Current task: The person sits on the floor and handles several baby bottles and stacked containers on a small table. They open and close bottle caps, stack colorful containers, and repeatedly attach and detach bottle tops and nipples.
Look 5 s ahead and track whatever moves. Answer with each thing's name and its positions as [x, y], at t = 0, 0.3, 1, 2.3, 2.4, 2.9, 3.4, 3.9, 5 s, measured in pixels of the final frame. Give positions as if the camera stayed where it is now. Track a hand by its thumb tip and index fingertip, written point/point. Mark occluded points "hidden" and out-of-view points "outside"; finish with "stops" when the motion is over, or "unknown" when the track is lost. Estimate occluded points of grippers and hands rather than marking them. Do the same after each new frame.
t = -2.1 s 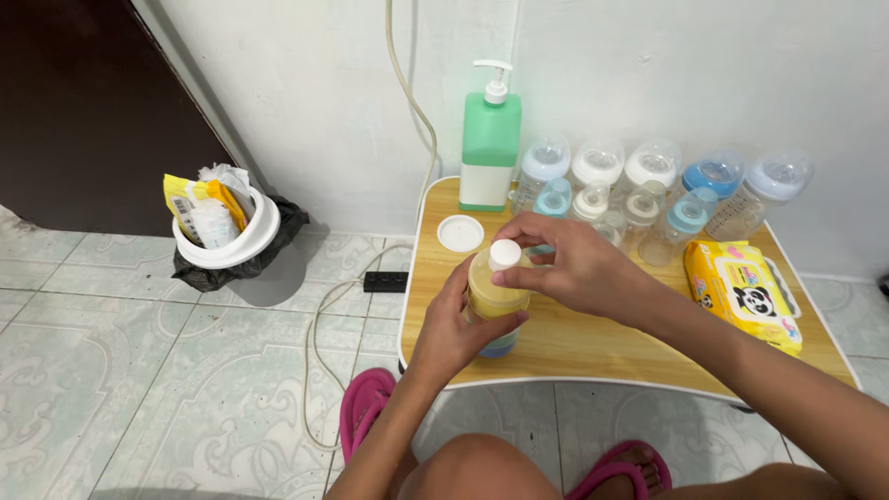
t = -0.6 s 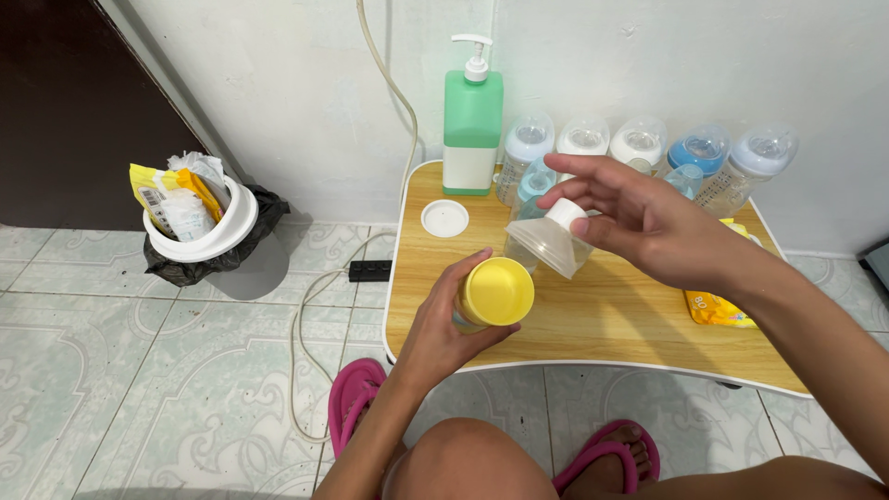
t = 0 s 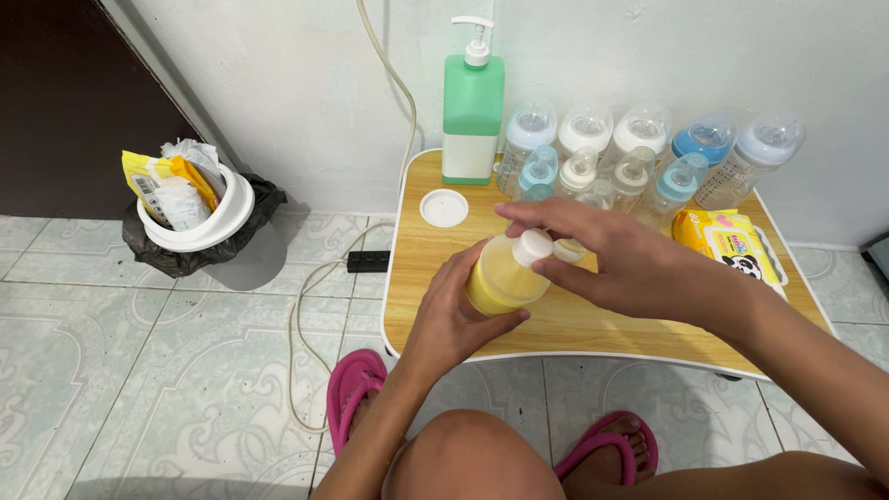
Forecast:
clear funnel lid with white cap: [520, 262] [519, 264] [513, 254] [516, 243] [517, 246] [514, 247] [512, 243] [522, 238] [535, 225]
yellow stacking container: [497, 287] [499, 288] [495, 281] [495, 273] [496, 273] [495, 272] stops
left hand: [527, 319]/[496, 236] [527, 319]/[495, 238] [521, 304]/[487, 232] [526, 296]/[487, 227] [526, 296]/[486, 228] [523, 297]/[487, 229] [522, 292]/[488, 226] [527, 290]/[489, 221] [525, 301]/[485, 231]
right hand: [536, 271]/[497, 209] [531, 272]/[493, 221] [510, 308]/[487, 184] [507, 293]/[519, 149] [505, 296]/[532, 158] [492, 299]/[523, 173] [487, 284]/[526, 170] [502, 277]/[511, 205] [527, 265]/[521, 172]

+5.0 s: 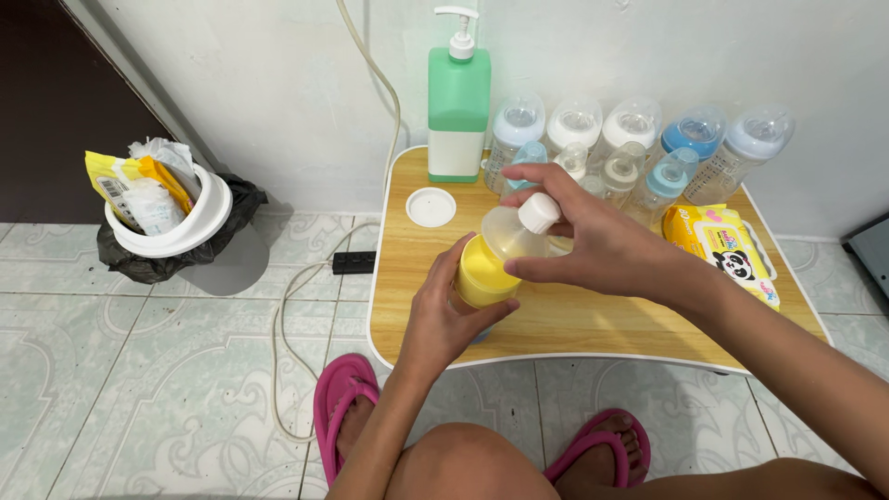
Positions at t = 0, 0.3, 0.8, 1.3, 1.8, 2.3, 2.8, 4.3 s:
clear funnel lid with white cap: [522, 228] [518, 239] [479, 257] [476, 256] [481, 253] [574, 266] [571, 312] [563, 321]
left hand: [514, 305]/[472, 234] [513, 321]/[465, 236] [511, 314]/[471, 242] [512, 313]/[472, 246] [512, 315]/[471, 250] [515, 315]/[471, 252] [526, 335]/[459, 255] [514, 315]/[476, 255]
right hand: [515, 270]/[507, 173] [516, 284]/[502, 187] [497, 302]/[467, 174] [497, 305]/[467, 177] [486, 291]/[473, 193] [566, 291]/[585, 223] [553, 333]/[578, 270] [487, 299]/[484, 224]

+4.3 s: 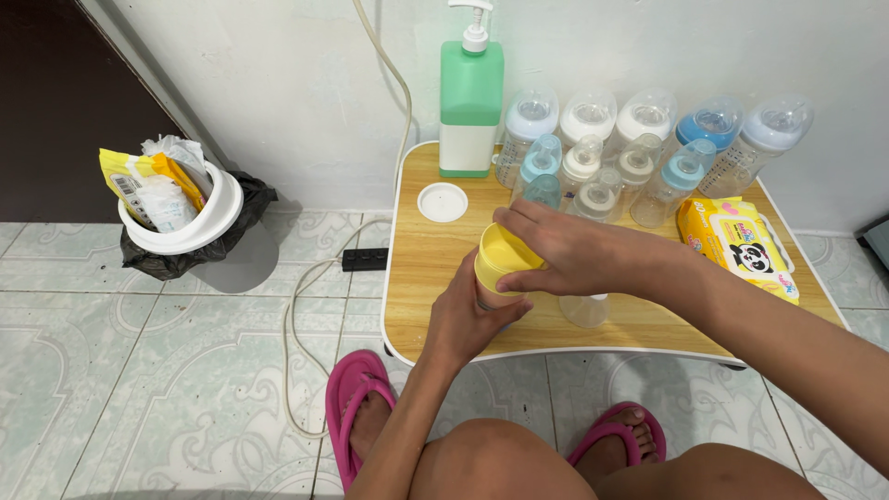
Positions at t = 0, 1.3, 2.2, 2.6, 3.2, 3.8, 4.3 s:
yellow stacking container: [506, 258] [504, 259] [514, 277] [511, 275] [522, 288] [578, 241] [583, 292]
peach, green and blue container stack: [497, 294] [503, 295] hidden hidden [498, 307] [509, 292] [483, 221]
left hand: [532, 307]/[491, 247] [536, 308]/[498, 253] [529, 320]/[497, 257] [532, 316]/[497, 256] [532, 325]/[504, 259] [535, 325]/[503, 262] [531, 247]/[467, 185]
right hand: [505, 290]/[501, 216] [486, 282]/[498, 239] [498, 328]/[528, 247] [502, 318]/[507, 240] [545, 320]/[508, 271] [580, 292]/[563, 204] [570, 329]/[583, 256]

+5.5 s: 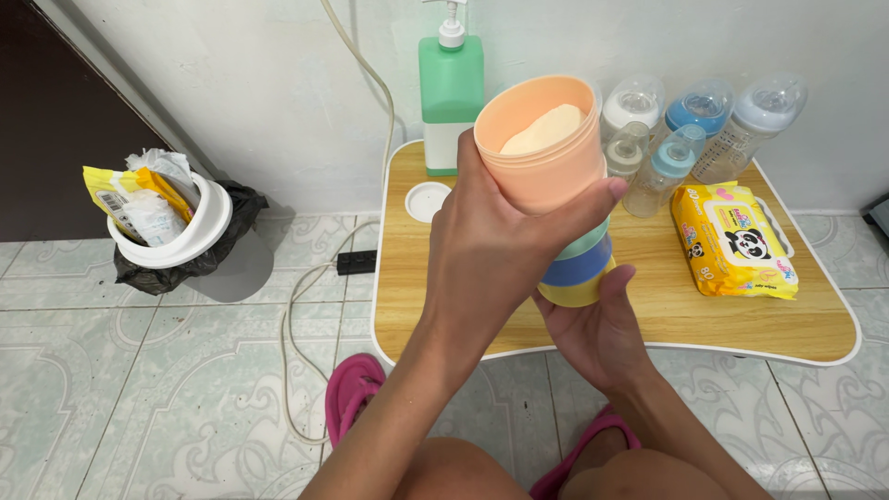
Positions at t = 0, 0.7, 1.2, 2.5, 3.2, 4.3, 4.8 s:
clear funnel lid with white cap: hidden hidden hidden [564, 225] [524, 247] [506, 247] [493, 241]
yellow stacking container: [576, 287] [577, 294] [571, 306] hidden hidden hidden [494, 338]
peach, green and blue container stack: [553, 181] [570, 184] [574, 207] [515, 255] [514, 278] [501, 281] [491, 278]
left hand: [621, 187]/[534, 124] [648, 209]/[541, 135] [632, 245]/[549, 156] [552, 292]/[503, 221] [554, 306]/[507, 231] [534, 302]/[490, 234] [530, 294]/[474, 230]
right hand: [632, 262]/[561, 226] [634, 245]/[554, 236] [606, 264]/[547, 259] [596, 228]/[581, 181] [528, 287]/[508, 205] [510, 301]/[516, 168] [488, 294]/[508, 174]

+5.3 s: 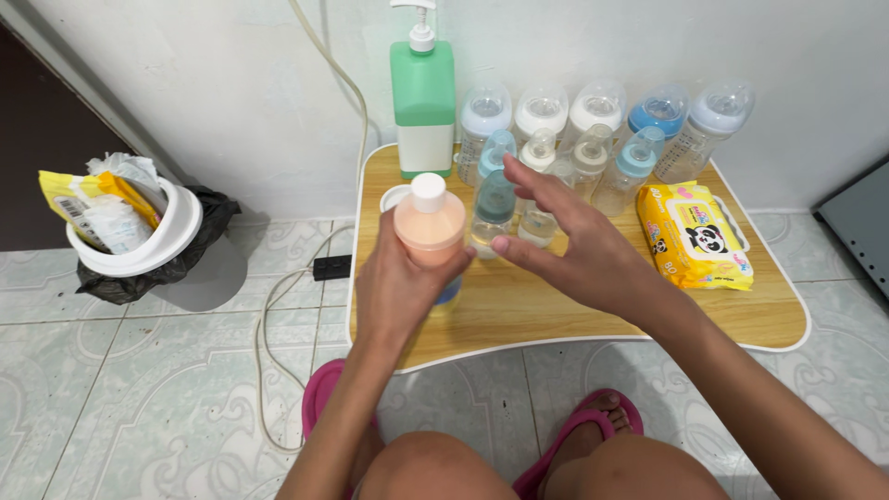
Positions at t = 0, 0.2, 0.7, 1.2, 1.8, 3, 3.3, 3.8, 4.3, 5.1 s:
clear funnel lid with white cap: [429, 208] [424, 188] [410, 115] [397, 105] [398, 113] stops
yellow stacking container: [444, 303] [435, 284] [415, 214] [410, 199] [406, 205] stops
peach, green and blue container stack: [435, 250] [428, 230] [412, 160] [404, 150] [403, 162] stops
small baby bottle with teal collar: [489, 228] [489, 228] [489, 228] [489, 228] [489, 228] [490, 215] [489, 215] [483, 244] [483, 261] [490, 263]
translucent teal bottle cap: [495, 194] [495, 194] [495, 194] [495, 194] [495, 194] [493, 190] [491, 189] [500, 212] [502, 223] [512, 220]
left hand: [473, 252]/[415, 206] [464, 230]/[409, 191] [445, 162]/[391, 124] [434, 145]/[385, 117] [435, 158]/[348, 124] [515, 233]/[470, 181] [511, 230]/[475, 191] [504, 264]/[475, 211] [502, 285]/[478, 224] [508, 289]/[481, 226]
right hand: [497, 251]/[509, 155] [516, 237]/[518, 162] [533, 211]/[533, 149] [531, 210]/[529, 153] [562, 208]/[561, 154] [565, 229]/[588, 191] [539, 224]/[587, 178] [479, 232]/[502, 184] [478, 219]/[498, 206] [493, 207]/[512, 201]

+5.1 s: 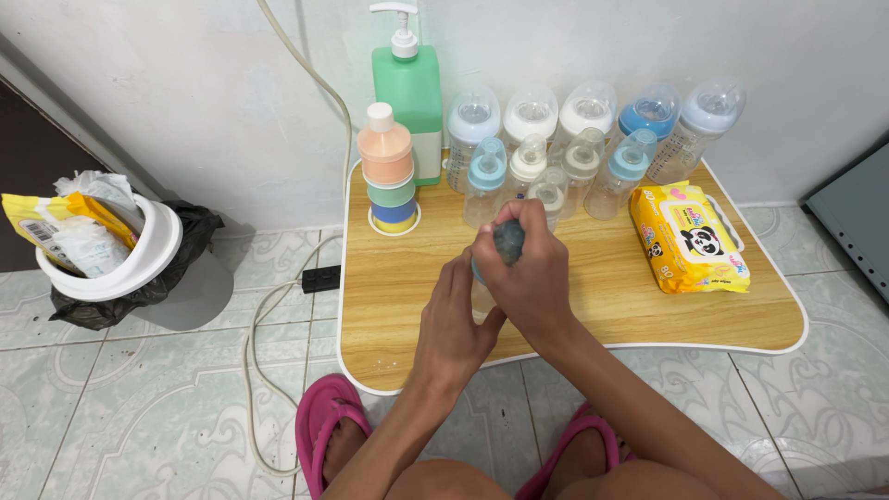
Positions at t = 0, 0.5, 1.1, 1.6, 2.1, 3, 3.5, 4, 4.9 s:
small baby bottle with teal collar: [485, 285] [485, 285] [481, 288] [481, 290] [482, 288] [470, 299] [462, 293] [483, 271] [476, 274]
translucent teal bottle cap: [506, 243] [513, 257] [543, 226] [546, 237] [513, 248] [487, 259] [478, 246] [481, 202] [471, 198]
left hand: [504, 310]/[474, 246] [506, 311]/[482, 243] [500, 303]/[467, 254] [484, 313]/[470, 253] [491, 314]/[467, 255] [503, 321]/[458, 264] [495, 317]/[455, 266] [470, 261]/[466, 235] [448, 258]/[466, 239]
right hand: [485, 229]/[504, 223] [487, 236]/[509, 225] [585, 185]/[551, 198] [575, 208]/[547, 212] [513, 234]/[515, 215] [474, 269]/[472, 230] [460, 261]/[465, 214] [570, 205]/[511, 184] [555, 215]/[493, 193]

